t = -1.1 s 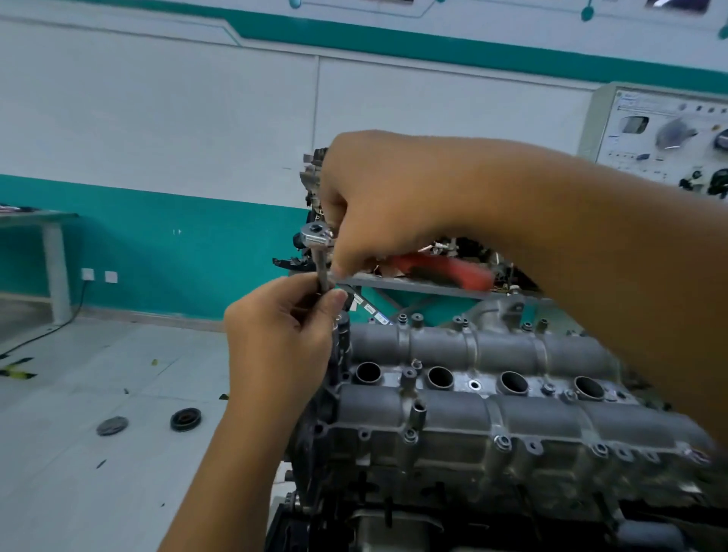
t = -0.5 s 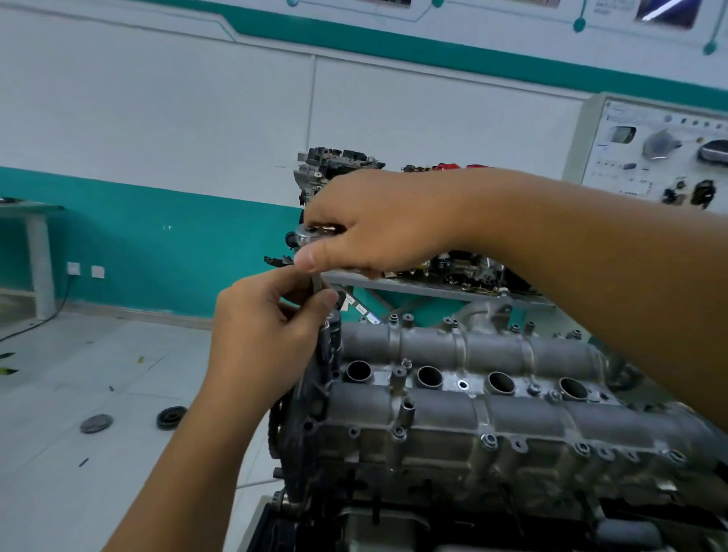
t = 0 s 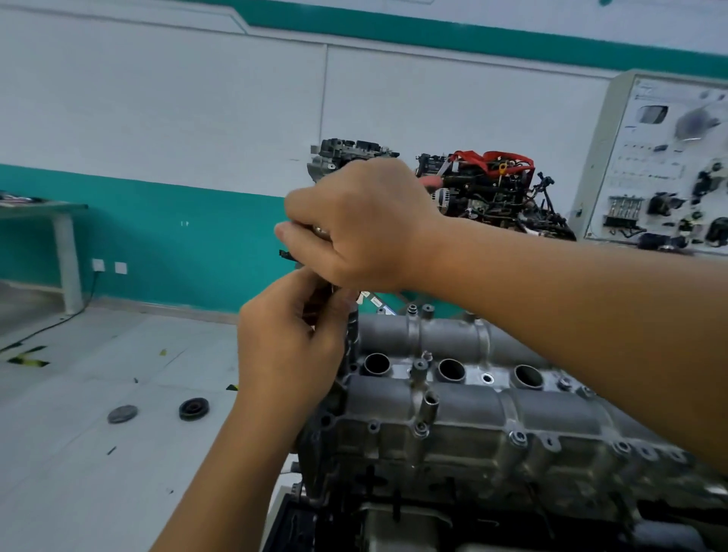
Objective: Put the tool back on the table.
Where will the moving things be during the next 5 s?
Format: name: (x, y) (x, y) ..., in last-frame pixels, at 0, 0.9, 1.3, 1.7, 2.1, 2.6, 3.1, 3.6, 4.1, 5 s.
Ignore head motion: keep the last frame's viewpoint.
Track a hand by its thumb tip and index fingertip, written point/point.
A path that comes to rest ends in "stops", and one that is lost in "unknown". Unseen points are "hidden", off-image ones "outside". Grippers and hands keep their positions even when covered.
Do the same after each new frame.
red-handled ratchet wrench: (423, 183) (485, 246) (686, 302) outside hidden hidden hidden hidden hidden hidden
chrome extension bar: (354, 260) (388, 241) (565, 260) outside outside hidden outside hidden hidden hidden
left hand: (350, 286)/(340, 301) (364, 263)/(362, 288) (456, 337)/(435, 382) outside/(707, 354) outside unknown
right hand: (276, 217)/(322, 230) (370, 189)/(403, 212) (570, 220)/(596, 244) outside outside unknown

